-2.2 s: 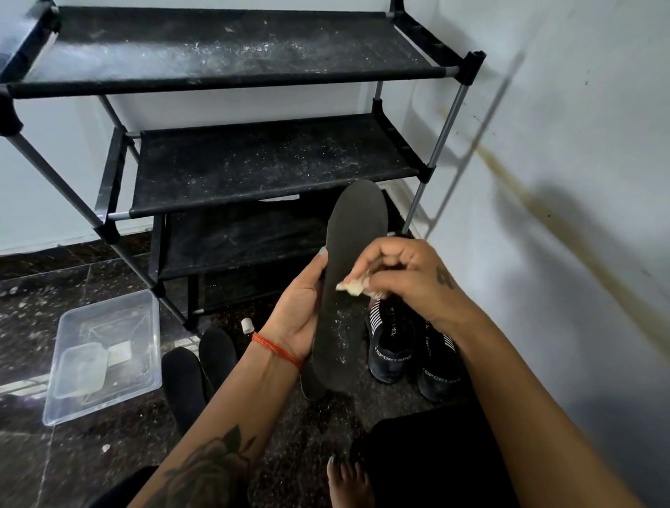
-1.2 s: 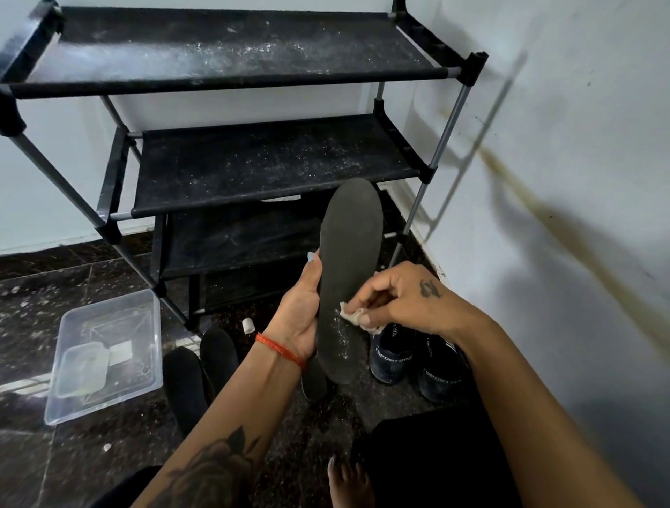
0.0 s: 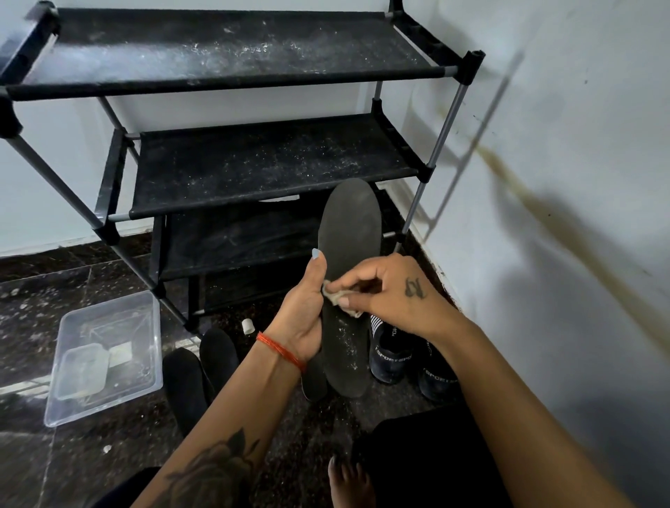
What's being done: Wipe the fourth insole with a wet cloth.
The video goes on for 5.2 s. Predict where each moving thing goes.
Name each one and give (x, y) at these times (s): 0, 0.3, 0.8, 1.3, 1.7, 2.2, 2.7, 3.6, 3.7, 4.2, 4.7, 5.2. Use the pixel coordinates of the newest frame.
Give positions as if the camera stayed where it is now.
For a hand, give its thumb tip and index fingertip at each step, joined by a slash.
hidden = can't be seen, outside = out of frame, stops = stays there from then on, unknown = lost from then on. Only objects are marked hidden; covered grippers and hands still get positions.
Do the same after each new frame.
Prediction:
dark grey insole: (347, 285) (343, 285) (343, 286) (345, 285) (345, 286) (343, 284) (357, 269) (357, 261) (356, 262) (351, 257) (347, 254) (344, 253)
small cream cloth: (341, 300) (373, 270) (350, 317) (339, 314) (351, 291) (385, 276) (388, 266) (342, 310) (349, 323) (343, 305) (347, 289) (362, 274)
left hand: (319, 252)/(361, 264) (316, 249)/(355, 258) (315, 250)/(359, 260) (320, 249)/(353, 258) (318, 249)/(358, 257) (317, 247)/(356, 255) (338, 254)/(378, 272) (335, 258)/(378, 264) (332, 259)/(374, 265) (326, 255)/(372, 267) (321, 254)/(369, 267) (319, 252)/(358, 258)
right hand: (338, 301)/(327, 287) (379, 273)/(371, 260) (358, 317)/(348, 308) (340, 317)/(328, 308) (344, 289)/(337, 279) (383, 275)/(374, 266) (385, 263)/(380, 259) (338, 321)/(329, 303) (352, 329)/(343, 316) (344, 320)/(336, 302) (349, 304)/(341, 283) (364, 282)/(357, 263)

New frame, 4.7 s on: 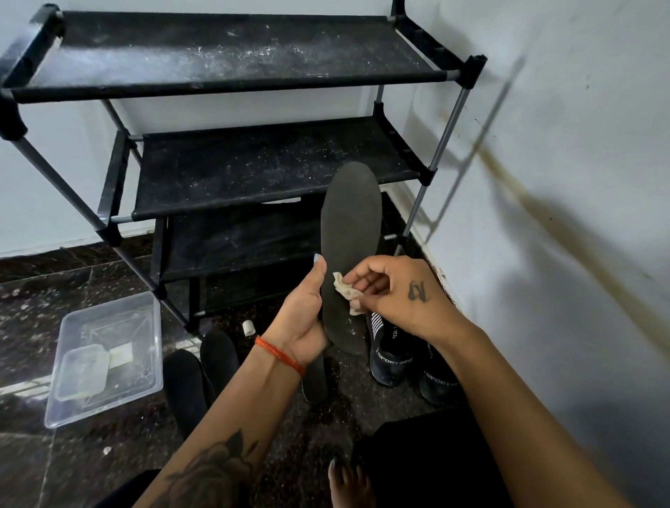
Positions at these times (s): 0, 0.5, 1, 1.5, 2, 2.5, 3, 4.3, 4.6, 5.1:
dark grey insole: (349, 257) (346, 256) (346, 254) (350, 258) (350, 255) (360, 242) stops
small cream cloth: (349, 292) (364, 276) (363, 290) (352, 325) (372, 278) (353, 306) (352, 303) (343, 334) (361, 282) (360, 305)
left hand: (324, 257)/(371, 270) (321, 254)/(360, 261) (321, 251)/(360, 262) (323, 255)/(363, 268) (325, 251)/(365, 259) (331, 260)/(368, 266) (327, 259)/(363, 260) (332, 258)/(362, 254) (332, 256)/(358, 250) (331, 255)/(355, 241)
right hand: (351, 307)/(343, 286) (366, 285)/(360, 266) (368, 303)/(358, 283) (359, 329)/(343, 316) (378, 285)/(370, 275) (354, 310)/(349, 301) (349, 304)/(344, 294) (348, 335)/(332, 324) (364, 285)/(356, 272) (373, 314)/(357, 299)

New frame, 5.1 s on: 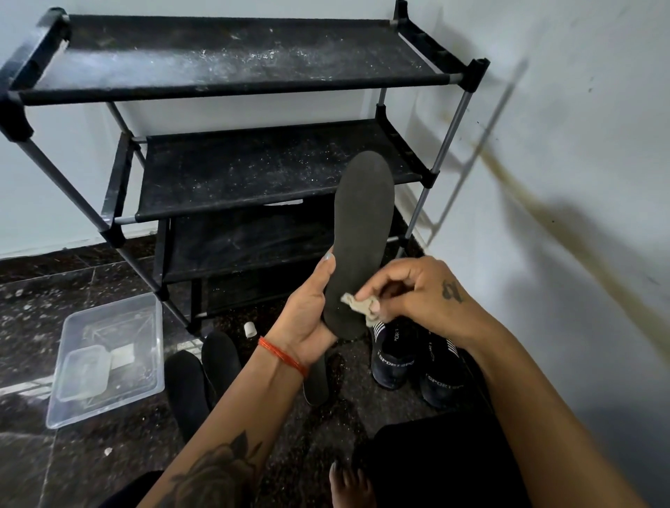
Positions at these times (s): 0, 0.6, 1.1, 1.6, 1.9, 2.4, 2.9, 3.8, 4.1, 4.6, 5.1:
small cream cloth: (362, 307) (370, 323) (370, 330) (367, 331) (389, 280) (354, 313) (359, 318) (373, 285) (347, 314) (365, 324) (357, 331)
right hand: (375, 316)/(359, 301) (381, 319)/(363, 312) (372, 328)/(361, 321) (370, 331)/(357, 325) (392, 281)/(368, 262) (349, 312)/(340, 306) (352, 316)/(344, 309) (368, 278)/(360, 271) (339, 302)/(329, 298) (353, 318)/(346, 317) (346, 322)/(338, 321)

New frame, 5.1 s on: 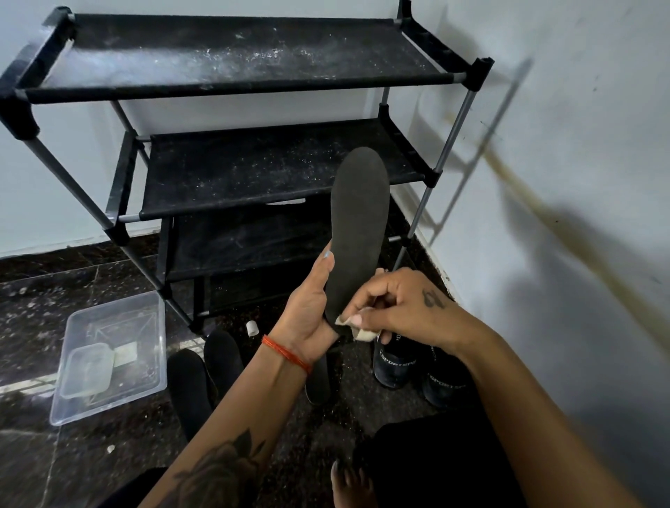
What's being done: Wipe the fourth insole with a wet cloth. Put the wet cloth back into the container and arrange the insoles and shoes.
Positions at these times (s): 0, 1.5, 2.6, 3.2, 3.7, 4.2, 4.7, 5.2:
dark grey insole: (355, 241) (345, 341) (349, 346) stops
small cream cloth: (360, 329) (356, 347) (310, 301) outside outside outside outside (65, 378)
left hand: (333, 252)/(353, 235) (335, 351)/(334, 341) (301, 295)/(307, 294) outside outside outside outside (82, 385)/(67, 381)
right hand: (349, 320)/(342, 319) (355, 341)/(353, 341) (304, 290)/(300, 286) outside outside outside outside (83, 370)/(59, 365)

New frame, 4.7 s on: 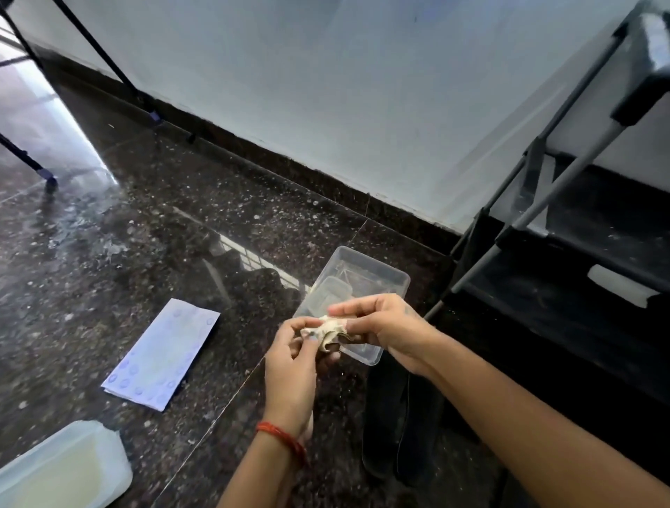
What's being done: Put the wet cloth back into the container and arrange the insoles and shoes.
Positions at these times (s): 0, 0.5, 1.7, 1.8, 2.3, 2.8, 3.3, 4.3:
small cream cloth: (330, 331) (332, 302) hidden hidden (323, 305) stops
black insole: (383, 417) (383, 417) (383, 417) (383, 417) (383, 417) (387, 405) (421, 392) (663, 252)
black insole: (421, 427) (421, 427) (421, 427) (421, 427) (421, 427) (424, 413) (469, 407) outside
left hand: (315, 336)/(321, 322) (336, 315)/(327, 302) (356, 300)/(338, 277) (377, 308)/(352, 282) (400, 396)/(377, 359) (379, 411)/(361, 396) (411, 401)/(410, 380) (651, 244)/(648, 212)
right hand: (342, 332)/(327, 317) (345, 305)/(336, 288) (358, 289)/(359, 268) (375, 299)/(380, 273) (431, 404)/(453, 381) (427, 420)/(438, 411) (481, 411)/(477, 399) outside

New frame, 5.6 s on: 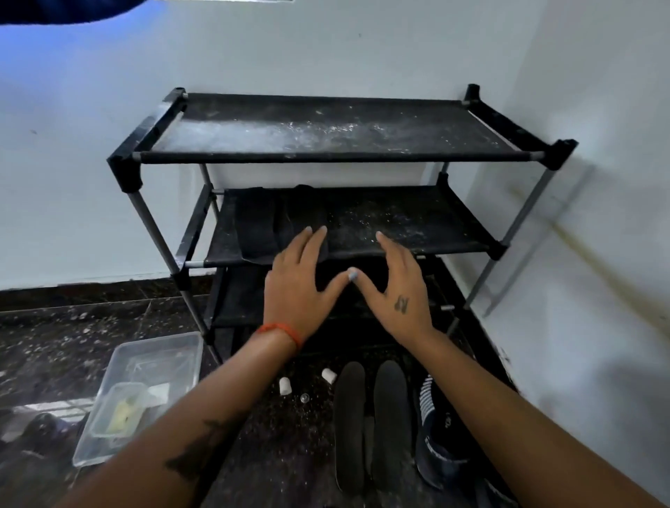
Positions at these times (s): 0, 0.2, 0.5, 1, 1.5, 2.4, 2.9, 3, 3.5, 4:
dark grey insole: (390, 424) (390, 424) (390, 424) (390, 416) (385, 411) (457, 282) (408, 224) (408, 223) (404, 219) (421, 222)
dark grey insole: (350, 424) (350, 424) (350, 424) (350, 422) (355, 407) (391, 279) (370, 222) (368, 219) (365, 221) (377, 224)
left hand: (352, 270)/(321, 230) (379, 331)/(350, 287) (374, 384)/(349, 346) (350, 434)/(331, 408) (347, 417)/(348, 405) (381, 285)/(383, 271) (364, 229)/(368, 221) (362, 227)/(364, 217) (366, 212)/(341, 198) (474, 320)/(457, 278)
right hand: (350, 268)/(379, 233) (374, 329)/(403, 297) (382, 387)/(406, 361) (383, 437)/(403, 407) (394, 416)/(396, 409) (474, 286)/(467, 277) (420, 222)/(419, 216) (418, 220)/(417, 214) (411, 211)/(426, 200) (479, 316)/(497, 297)

